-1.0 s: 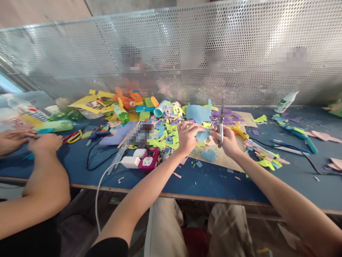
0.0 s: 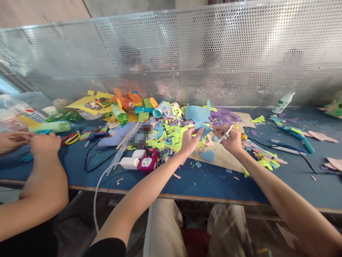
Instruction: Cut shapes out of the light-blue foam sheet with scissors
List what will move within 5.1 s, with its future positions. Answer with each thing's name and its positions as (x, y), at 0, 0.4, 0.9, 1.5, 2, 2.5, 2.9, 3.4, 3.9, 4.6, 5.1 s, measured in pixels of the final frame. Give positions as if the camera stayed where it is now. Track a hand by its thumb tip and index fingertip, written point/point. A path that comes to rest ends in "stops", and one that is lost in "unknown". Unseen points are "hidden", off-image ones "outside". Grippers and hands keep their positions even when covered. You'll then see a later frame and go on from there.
silver metal scissors: (225, 135) (222, 140) (223, 141) (220, 141) (223, 143) (225, 140) (223, 141) (226, 136) (221, 143) (218, 142) (217, 142)
left hand: (204, 129)/(205, 130) (207, 133)/(209, 132) (205, 131)/(207, 132) (208, 135)/(207, 136) (203, 130)/(204, 131) (203, 130)/(205, 130) (204, 130)/(206, 131) (203, 129)/(205, 128) (207, 132)/(209, 133) (209, 136)/(204, 142) (208, 133)/(206, 140)
right hand: (215, 132)/(213, 130) (214, 133)/(211, 131) (213, 134)/(210, 132) (213, 134)/(210, 135) (214, 133)/(212, 131) (216, 132)/(212, 131) (214, 133)/(211, 130) (218, 129)/(214, 128) (213, 134)/(209, 135) (211, 137)/(209, 135) (210, 138)/(209, 137)

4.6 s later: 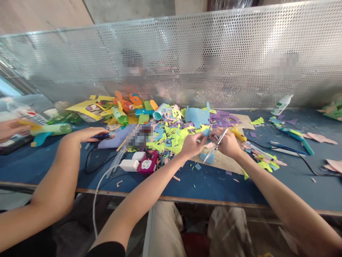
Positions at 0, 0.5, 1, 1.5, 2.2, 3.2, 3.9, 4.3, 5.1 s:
silver metal scissors: (217, 143) (217, 144) (223, 138) (231, 129) (220, 146) (220, 146) (219, 146) (216, 146) (222, 143)
right hand: (211, 139)/(208, 137) (209, 140)/(209, 139) (210, 138)/(210, 140) (215, 136)/(217, 142) (213, 137)/(210, 136) (212, 139)/(211, 140) (210, 137)/(207, 136) (212, 138)/(210, 137) (212, 135)/(209, 132)

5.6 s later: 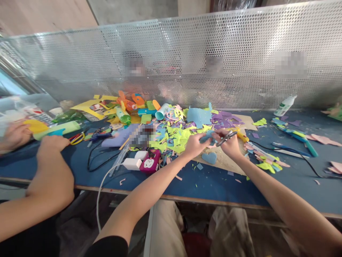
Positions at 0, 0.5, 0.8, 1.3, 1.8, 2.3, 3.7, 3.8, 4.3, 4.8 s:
left hand: (212, 139)/(209, 141) (209, 136)/(203, 142) (209, 137)/(204, 141) (209, 136)/(204, 140) (211, 137)/(202, 143) (210, 138)/(202, 143) (209, 136)/(204, 140) (209, 137)/(204, 142) (209, 136)/(204, 141) (207, 134)/(203, 139)

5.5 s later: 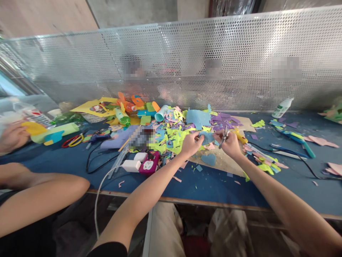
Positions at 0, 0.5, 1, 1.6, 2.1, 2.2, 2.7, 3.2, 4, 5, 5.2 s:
small light-blue foam piece: (206, 138) (207, 139) (209, 138) (206, 135) (209, 140) (208, 140) (199, 136) (199, 138) stops
silver metal scissors: (224, 136) (224, 135) (225, 134) (227, 138) (229, 134) (228, 135) (218, 139) (218, 144) (214, 142) stops
left hand: (204, 136)/(203, 141) (199, 137)/(203, 141) (204, 135)/(203, 142) (203, 131)/(209, 138) (210, 141)/(208, 139) (212, 142)/(211, 141) (200, 130)/(200, 135) (201, 131)/(200, 137) stops

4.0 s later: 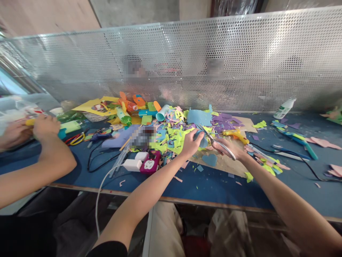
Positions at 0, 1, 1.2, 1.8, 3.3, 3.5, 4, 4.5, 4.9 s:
small light-blue foam piece: (201, 138) (203, 138) (203, 137) (204, 138) (196, 131) (197, 132) (197, 133) (198, 133) (197, 130)

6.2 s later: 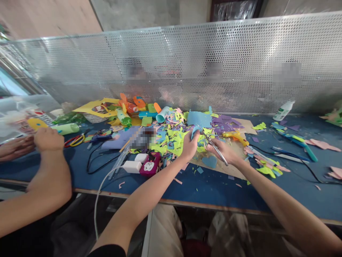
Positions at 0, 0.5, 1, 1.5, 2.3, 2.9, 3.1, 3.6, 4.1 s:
small light-blue foam piece: (196, 131) (198, 133) (198, 133) (199, 132) (203, 137) (202, 137) (196, 133) stops
silver metal scissors: (213, 145) (212, 144) (212, 144) (212, 144) (223, 132) (226, 132) (217, 138) (212, 144) (213, 143)
left hand: (199, 131)/(198, 140) (202, 134)/(200, 141) (203, 134)/(199, 143) (203, 134)/(200, 142) (207, 138)/(204, 147) (209, 139)/(205, 149) (203, 134)/(200, 143) stops
right hand: (207, 147)/(212, 150) (207, 146)/(212, 152) (207, 146)/(213, 152) (206, 148)/(212, 151) (214, 137)/(217, 142) (214, 137)/(216, 139) (211, 142)/(214, 146) (208, 148)/(213, 152) (210, 146)/(214, 153)

